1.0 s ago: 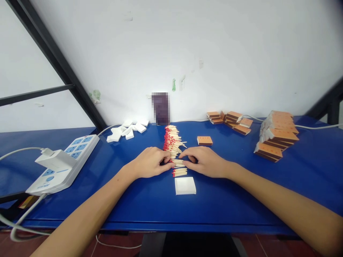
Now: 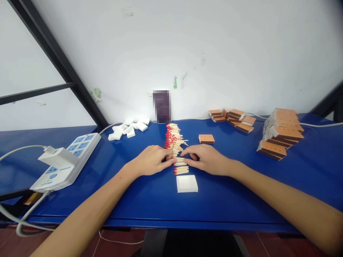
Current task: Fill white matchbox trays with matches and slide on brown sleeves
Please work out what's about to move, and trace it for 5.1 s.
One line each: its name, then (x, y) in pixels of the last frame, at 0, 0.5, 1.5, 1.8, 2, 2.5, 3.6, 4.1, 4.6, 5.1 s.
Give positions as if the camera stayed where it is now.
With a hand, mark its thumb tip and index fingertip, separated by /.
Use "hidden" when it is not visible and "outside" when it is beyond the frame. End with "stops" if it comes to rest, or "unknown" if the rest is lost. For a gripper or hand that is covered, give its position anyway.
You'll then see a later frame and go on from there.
left hand: (176, 160)/(165, 164) (176, 160)/(165, 162) (172, 167)/(175, 167) (176, 172)/(176, 170) (178, 173)/(175, 171) (177, 171)/(175, 171) (177, 170)/(175, 169) (179, 168)/(174, 169) stops
right hand: (184, 161)/(182, 158) (185, 162)/(182, 158) (187, 171)/(185, 167) (186, 173)/(186, 169) (185, 173)/(186, 169) (184, 170)/(186, 169) (187, 169)/(186, 170) stops

